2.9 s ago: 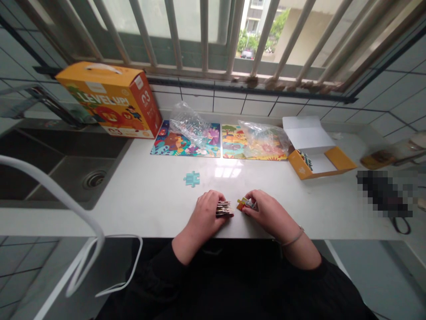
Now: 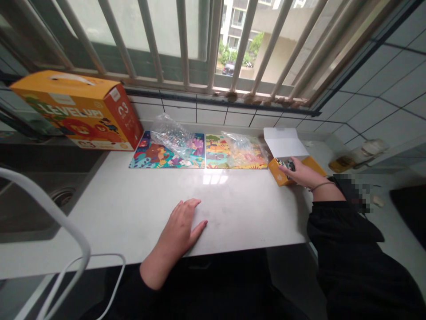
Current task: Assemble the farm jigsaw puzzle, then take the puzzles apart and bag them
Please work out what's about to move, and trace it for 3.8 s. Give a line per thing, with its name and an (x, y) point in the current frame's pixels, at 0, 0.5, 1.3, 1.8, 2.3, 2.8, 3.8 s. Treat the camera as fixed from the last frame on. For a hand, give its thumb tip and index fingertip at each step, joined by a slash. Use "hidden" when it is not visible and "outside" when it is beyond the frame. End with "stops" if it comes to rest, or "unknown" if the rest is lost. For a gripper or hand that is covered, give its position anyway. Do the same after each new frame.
clear plastic bag: (238, 144) (238, 144) (256, 145) (316, 127) (298, 136) stops
left hand: (203, 220)/(202, 203) (203, 221)/(202, 203) (202, 220)/(202, 203) (202, 220)/(202, 205) (217, 186)/(212, 178) (210, 171)/(207, 162) (211, 172)/(209, 162)
right hand: (277, 171)/(288, 159) (277, 169)/(288, 156) (279, 151)/(272, 144) (314, 150)/(312, 141) (257, 159)/(263, 154) (262, 155)/(268, 152) (257, 151)/(256, 150)

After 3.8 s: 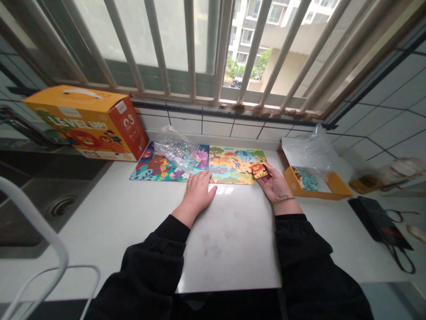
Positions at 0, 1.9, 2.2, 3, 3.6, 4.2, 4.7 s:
yellow animal jigsaw puzzle: (238, 166) (245, 176) (241, 174) (238, 170) (234, 192) (237, 190) (230, 187)
left hand: (214, 187)/(213, 176) (218, 178)/(208, 172) (220, 178)/(214, 173) (215, 174)/(212, 172) (212, 186)/(220, 189) (222, 188)/(227, 187) (218, 183)/(215, 182)
right hand: (265, 166)/(265, 164) (251, 185)/(261, 162) (252, 191)/(259, 168) (266, 164)/(257, 161) (281, 161)/(271, 169) (286, 160)/(275, 169) (254, 170)/(250, 165)

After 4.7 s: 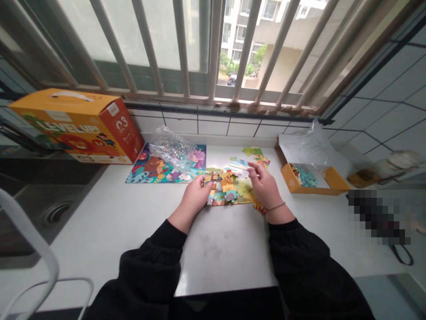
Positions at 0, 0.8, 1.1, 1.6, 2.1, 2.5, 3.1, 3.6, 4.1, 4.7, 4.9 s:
yellow animal jigsaw puzzle: (228, 187) (227, 187) (222, 188) (227, 188) (231, 191) (234, 184) (229, 199) (230, 196) (232, 189) stops
left hand: (215, 184)/(213, 182) (217, 188)/(217, 178) (218, 190)/(220, 176) (217, 188)/(221, 184) (225, 191)/(228, 183) (232, 193)/(226, 179) (227, 214)/(223, 194) (226, 209)/(222, 194) (223, 189)/(218, 179) (220, 180)/(217, 178) (218, 179)/(213, 176)
right hand: (251, 168)/(247, 164) (235, 176)/(235, 177) (220, 189)/(226, 182) (232, 187)/(235, 180) (231, 185)/(236, 181) (242, 171)/(242, 172) (232, 206)/(231, 193) (234, 197)/(238, 189) (240, 187)/(236, 177) (233, 190)/(228, 183) (235, 190)/(229, 181)

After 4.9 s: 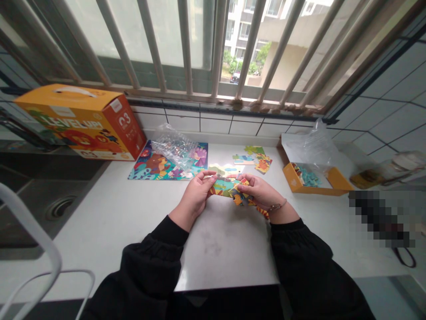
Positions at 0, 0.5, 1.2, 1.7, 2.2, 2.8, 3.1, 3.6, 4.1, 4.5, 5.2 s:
left hand: (219, 177)/(214, 174) (227, 183)/(226, 180) (222, 179)/(221, 179) (223, 181)/(225, 179) (225, 181)/(224, 178) (224, 185)/(228, 180) (224, 181)/(218, 178) (221, 178)/(213, 177) (231, 192)/(228, 184) (228, 198)/(231, 190) (217, 194)/(223, 188)
right hand: (236, 188)/(231, 179) (238, 180)/(232, 180) (238, 183)/(228, 181) (237, 182)/(228, 180) (238, 180)/(231, 178) (239, 183)/(231, 180) (235, 180)/(231, 179) (235, 178)/(236, 180) (228, 182)/(229, 180) (231, 183)/(228, 181) (228, 180)/(226, 170)

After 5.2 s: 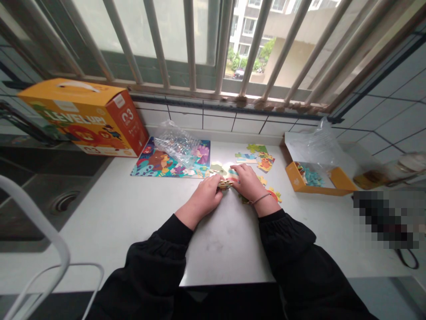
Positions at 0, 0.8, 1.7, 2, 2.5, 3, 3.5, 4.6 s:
yellow animal jigsaw puzzle: (225, 184) (221, 177) (223, 183) (211, 178) (204, 173) (209, 176) (220, 183) (214, 175)
blue puzzle section: (246, 157) (246, 157) (246, 157) (246, 157) (246, 157) (246, 157) (240, 165) (239, 170)
left hand: (219, 191)/(225, 186) (219, 183)/(218, 174) (226, 191)/(229, 184) (209, 186)/(213, 181) (204, 179)/(204, 169) (214, 181)/(211, 172) (220, 190)/(224, 183) (212, 183)/(214, 172)
right hand: (230, 178)/(229, 168) (224, 186)/(222, 168) (230, 174)/(230, 175) (217, 175)/(215, 164) (222, 173)/(224, 164) (216, 179)/(216, 170) (240, 166)/(245, 164) (240, 172)/(244, 164)

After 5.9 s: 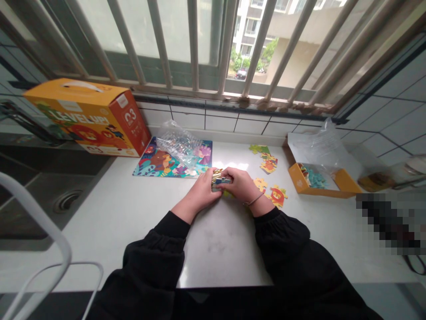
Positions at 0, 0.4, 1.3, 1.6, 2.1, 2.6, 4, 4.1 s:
orange tiger puzzle section: (269, 164) (268, 168) (267, 173) (268, 170) (260, 182) (251, 180) hidden hidden
right hand: (218, 186)/(223, 180) (253, 158)/(254, 158) (262, 176)/(263, 171) (264, 176)/(266, 170) (258, 190)/(257, 182) (251, 187)/(249, 181) (248, 177)/(249, 173) (254, 184)/(259, 177)

